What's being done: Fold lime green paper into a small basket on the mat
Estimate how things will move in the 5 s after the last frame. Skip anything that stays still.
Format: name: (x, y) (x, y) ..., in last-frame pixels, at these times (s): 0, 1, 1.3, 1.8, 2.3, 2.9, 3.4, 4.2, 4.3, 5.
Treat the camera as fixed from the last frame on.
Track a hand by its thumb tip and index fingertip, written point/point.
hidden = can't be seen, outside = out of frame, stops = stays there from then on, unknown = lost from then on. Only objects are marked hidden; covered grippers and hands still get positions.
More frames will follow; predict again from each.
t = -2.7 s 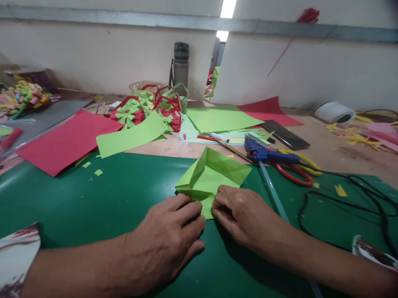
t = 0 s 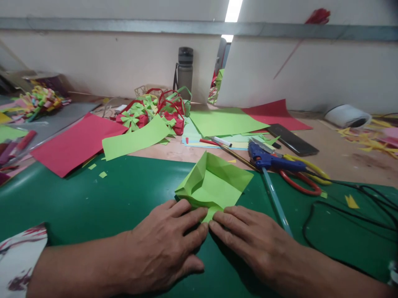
lime green folded paper basket: (211, 185) (211, 185) (211, 184) (210, 184) (210, 185) (210, 186) (212, 186) (210, 179) (206, 177) (201, 182)
left hand: (208, 274)/(209, 234) (204, 267)/(205, 239) (204, 264)/(203, 238) (203, 263)/(202, 239) (203, 261)/(200, 240) (202, 260)/(203, 238) (211, 248)/(208, 233) (185, 201)/(185, 199) (181, 198)/(183, 198) (198, 232)/(190, 221)
right hand: (229, 243)/(209, 231) (218, 217)/(222, 227) (211, 218)/(218, 220) (208, 209)/(223, 216) (215, 207)/(223, 214) (214, 219)/(227, 215) (230, 221)/(231, 223) (249, 189)/(260, 209) (247, 200)/(246, 211) (213, 195)/(219, 208)

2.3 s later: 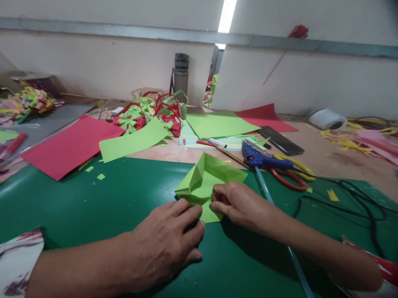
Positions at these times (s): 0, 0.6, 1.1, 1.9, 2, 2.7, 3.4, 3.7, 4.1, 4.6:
lime green folded paper basket: (208, 184) (207, 184) (209, 185) (208, 178) (205, 176) (200, 180) (192, 180) (190, 180) stops
left hand: (204, 255)/(200, 236) (203, 255)/(203, 234) (210, 242)/(207, 229) (185, 199)/(185, 198) (181, 197)/(183, 197) (198, 228)/(190, 218) (195, 238)/(186, 228) (196, 236)/(187, 226) (198, 244)/(187, 228) (199, 247)/(187, 229)
right hand: (213, 204)/(221, 211) (212, 216)/(224, 212) (227, 216)/(228, 219) (244, 185)/(254, 204) (243, 196)/(242, 206) (211, 192)/(217, 205) (195, 190)/(201, 197) (196, 188)/(201, 197) (192, 190)/(200, 199) (190, 190)/(193, 195)

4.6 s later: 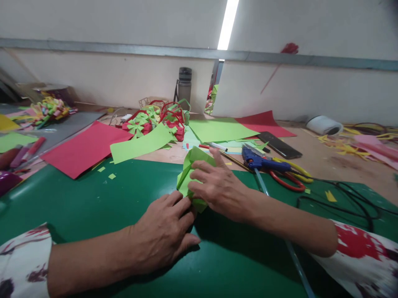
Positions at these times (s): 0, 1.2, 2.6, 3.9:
lime green folded paper basket: (192, 178) (202, 177) stops
left hand: (203, 240)/(192, 225) (198, 220)/(194, 225) (193, 211)/(190, 221) (200, 232)/(200, 211)
right hand: (195, 188)/(197, 192) (209, 216)/(209, 218) (210, 206)/(216, 214) (206, 204)/(212, 212)

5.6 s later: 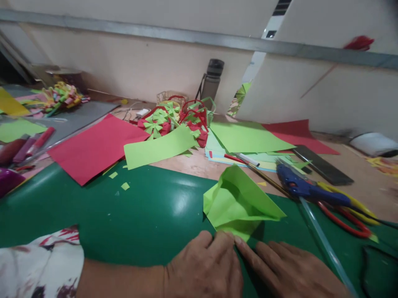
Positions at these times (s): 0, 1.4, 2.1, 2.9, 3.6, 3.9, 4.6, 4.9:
lime green folded paper basket: (238, 204) (236, 205) (229, 201) (233, 203) (235, 208) (269, 238) (234, 213) (235, 225)
left hand: (248, 287)/(233, 257) outside/(232, 259) outside/(227, 258) outside/(240, 255) outside/(245, 253) outside/(291, 294) (205, 219)/(210, 226) (214, 251)/(212, 265)

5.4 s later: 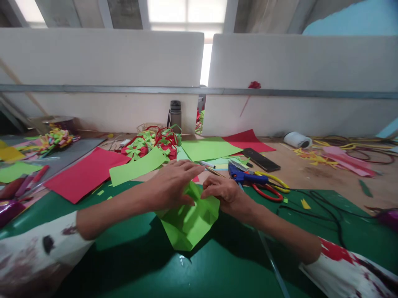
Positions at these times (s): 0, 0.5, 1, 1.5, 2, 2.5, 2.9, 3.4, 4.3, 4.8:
lime green folded paper basket: (190, 216) (195, 206) (203, 204) (211, 205) (210, 208) (208, 210) (208, 209) (207, 210) (205, 211) (209, 210)
left hand: (191, 200)/(204, 174) (182, 180)/(184, 183) (200, 179)/(200, 186) (205, 193)/(209, 183) (206, 210)/(210, 179) (204, 220)/(212, 198) (203, 210)/(211, 196) (201, 213)/(210, 191) (201, 218)/(208, 188) (203, 200)/(215, 182)
right hand: (205, 196)/(201, 203) (211, 188)/(208, 166) (210, 178)/(211, 186) (207, 178)/(201, 176) (208, 180)/(201, 179) (214, 186)/(204, 191) (214, 189)/(208, 196) (216, 199)/(205, 198) (212, 203)/(203, 197) (213, 193)/(204, 192)

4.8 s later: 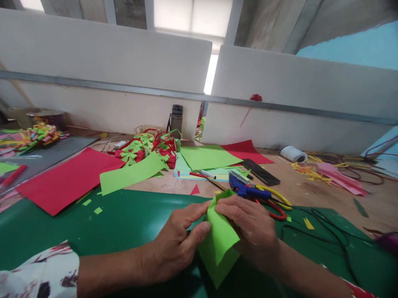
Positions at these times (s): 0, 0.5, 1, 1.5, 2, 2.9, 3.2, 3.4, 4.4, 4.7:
lime green folded paper basket: (219, 238) (219, 238) (222, 241) (219, 231) (220, 229) (220, 228) (222, 227) stops
left hand: (212, 223)/(224, 201) (215, 223)/(229, 211) (216, 225)/(231, 218) (213, 219)/(224, 215) (214, 220)/(220, 209) (214, 222)/(222, 212) (214, 219)/(219, 209) (217, 221)/(220, 210) (213, 222)/(224, 213) (214, 222)/(224, 217)
right hand: (224, 216)/(214, 214) (216, 223)/(212, 220) (215, 221)/(213, 221) (217, 217)/(214, 218) (215, 216)/(209, 220) (217, 217)/(212, 224) (215, 214)/(213, 227) (212, 220)/(209, 219) (214, 219)/(216, 233) (215, 219)/(216, 230)

